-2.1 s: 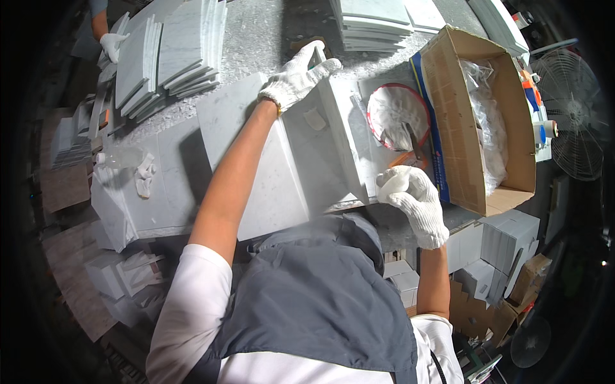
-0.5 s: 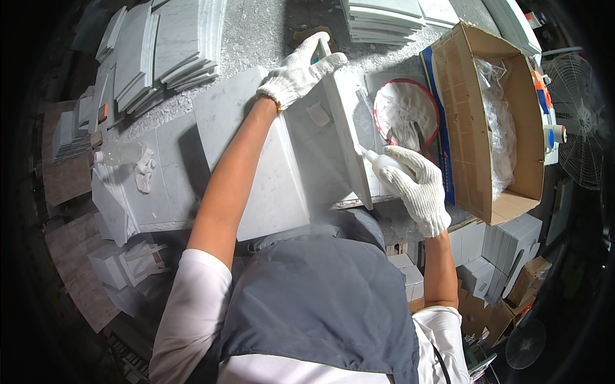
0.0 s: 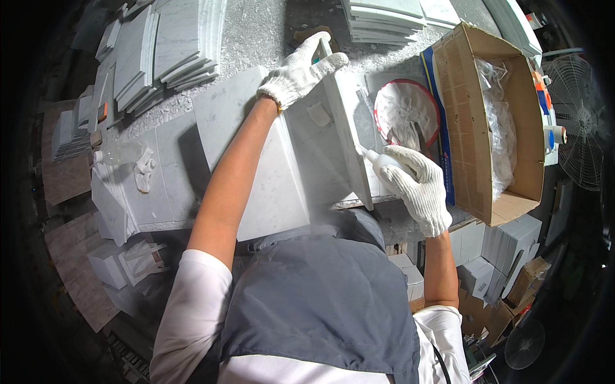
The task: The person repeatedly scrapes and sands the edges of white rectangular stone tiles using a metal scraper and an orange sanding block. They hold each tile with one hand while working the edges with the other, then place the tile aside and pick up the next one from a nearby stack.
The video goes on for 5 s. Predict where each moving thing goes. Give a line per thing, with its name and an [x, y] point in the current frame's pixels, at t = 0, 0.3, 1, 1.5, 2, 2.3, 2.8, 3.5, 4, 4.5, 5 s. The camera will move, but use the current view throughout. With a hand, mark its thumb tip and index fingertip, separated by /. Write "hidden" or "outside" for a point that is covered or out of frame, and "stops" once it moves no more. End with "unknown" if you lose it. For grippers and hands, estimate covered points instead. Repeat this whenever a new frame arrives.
white rectangular marble tile: [348, 136] [348, 136] [347, 136] [347, 137] [343, 132] [341, 135] [339, 134] [341, 136] [334, 136] [346, 139] [351, 141]
small white squeeze bottle: [383, 163] [383, 163] [384, 168] [387, 171] [437, 195] [444, 188] [438, 174] [444, 177] stops
left hand: [345, 62]/[325, 37] [346, 63]/[326, 39] [342, 61]/[324, 39] [343, 60]/[323, 37] [338, 60]/[321, 36] [332, 58]/[317, 34] [333, 57]/[319, 34] [334, 57]/[321, 37] [329, 64]/[325, 35] [348, 79]/[338, 34] [354, 78]/[341, 34]
right hand: [385, 171]/[389, 152] [385, 170]/[389, 152] [386, 175]/[389, 157] [388, 179]/[393, 160] [423, 205]/[426, 186] [432, 187]/[442, 182] [427, 177]/[442, 174] [355, 204]/[360, 180] [350, 208]/[353, 189] [350, 219]/[352, 198] [356, 213]/[357, 196]

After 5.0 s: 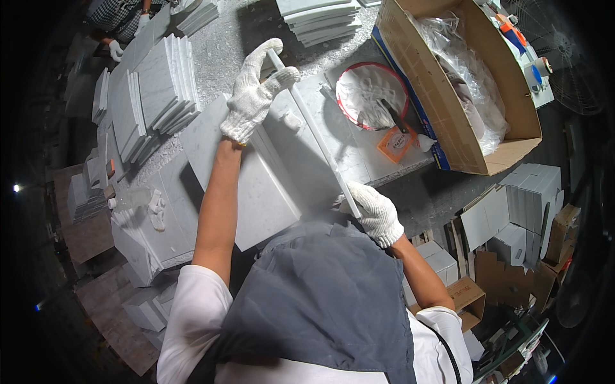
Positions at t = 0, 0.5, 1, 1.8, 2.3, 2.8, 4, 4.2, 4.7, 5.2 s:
flat metal scraper blade: [394, 116] [394, 116] [394, 116] [397, 119] [388, 117] [378, 112] [349, 154] [348, 153] [346, 152] [344, 150]
left hand: [295, 77]/[278, 44] [283, 64]/[272, 51] [283, 67]/[272, 52] [286, 67]/[270, 50] [286, 67]/[270, 51] [285, 67]/[271, 51] [290, 66]/[273, 51] stops
right hand: [348, 203]/[345, 187] [342, 199]/[340, 175] [361, 185]/[367, 161] [397, 134]/[404, 118] [391, 122]/[397, 114] [384, 118]/[387, 111] [361, 168]/[364, 156] [359, 169]/[364, 156] [358, 167]/[362, 153] [356, 165]/[360, 150]

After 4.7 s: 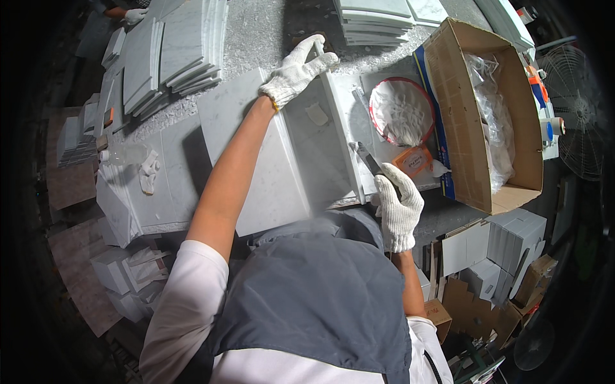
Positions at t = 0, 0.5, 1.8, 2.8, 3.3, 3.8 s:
flat metal scraper blade: [369, 159] [367, 157] [352, 147] [421, 133] [419, 139] [417, 139]
right hand: [380, 177]/[384, 164] [377, 175]/[383, 161] [371, 158]/[371, 149] [431, 147]/[436, 139] [423, 139]/[426, 134] [429, 184]/[442, 182]

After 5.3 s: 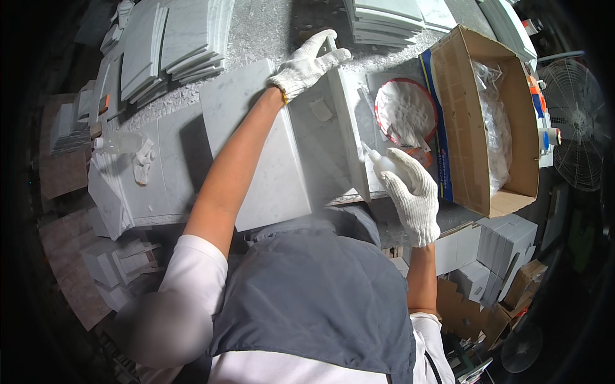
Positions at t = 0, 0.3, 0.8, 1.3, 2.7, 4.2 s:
white rectangular marble tile: [348, 131] [348, 131] [348, 132] [348, 131] [346, 129] [319, 146]
small white squeeze bottle: [383, 166] [382, 166] [380, 164] [381, 164] [434, 176] [440, 178]
left hand: [349, 55]/[335, 44] [349, 56]/[333, 41] [348, 57]/[332, 35] [347, 57]/[332, 35] [341, 56]/[326, 33] [286, 49]/[272, 55]
right hand: [383, 176]/[391, 154] [379, 175]/[389, 154] [377, 173]/[387, 154] [378, 173]/[387, 154] [425, 181]/[439, 180] [390, 172]/[377, 179]

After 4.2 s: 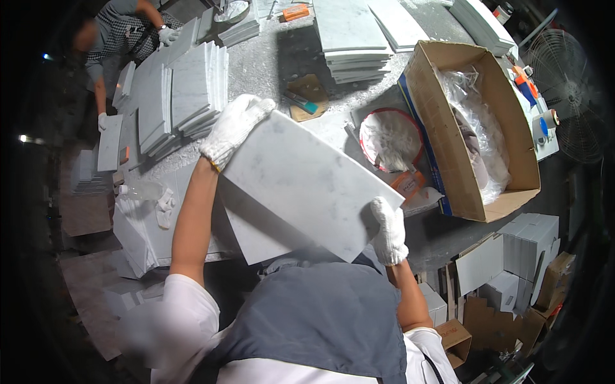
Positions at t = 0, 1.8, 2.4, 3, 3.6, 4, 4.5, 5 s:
white rectangular marble tile: [309, 184] [293, 193] stops
flat metal scraper blade: [407, 164] [402, 141] [400, 146] [348, 175] [349, 176] [349, 175] [345, 173] [342, 171]
left hand: [270, 104]/[261, 110] [241, 116]/[236, 131] [240, 117]/[235, 131] [239, 117]/[235, 126] stops
right hand: [378, 198]/[368, 206] [410, 147]/[413, 141] [414, 157]/[415, 151] [368, 182]/[369, 173] [366, 183]/[369, 172] [366, 185]/[368, 173] [362, 184]/[365, 170] [359, 182]/[362, 169]

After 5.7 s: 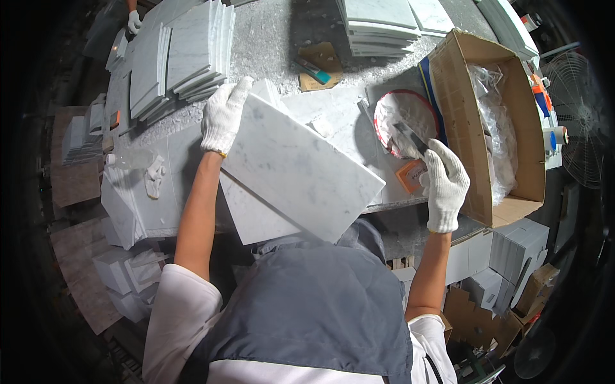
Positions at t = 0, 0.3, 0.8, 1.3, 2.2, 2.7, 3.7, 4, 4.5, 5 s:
small white squeeze bottle: [425, 180] hidden hidden hidden hidden [438, 186] [372, 172] [368, 169] [366, 166] [365, 165]
flat metal scraper blade: [414, 138] [342, 142] [343, 156] [405, 146] [418, 146] stops
right hand: [430, 151]/[433, 142] [366, 142]/[362, 132] [367, 153]/[364, 145] [428, 152]/[427, 142] [425, 175]/[442, 163] [431, 186]/[440, 190] [375, 181]/[383, 154] [373, 177]/[378, 154] [367, 175]/[375, 150] [366, 174]/[373, 151]

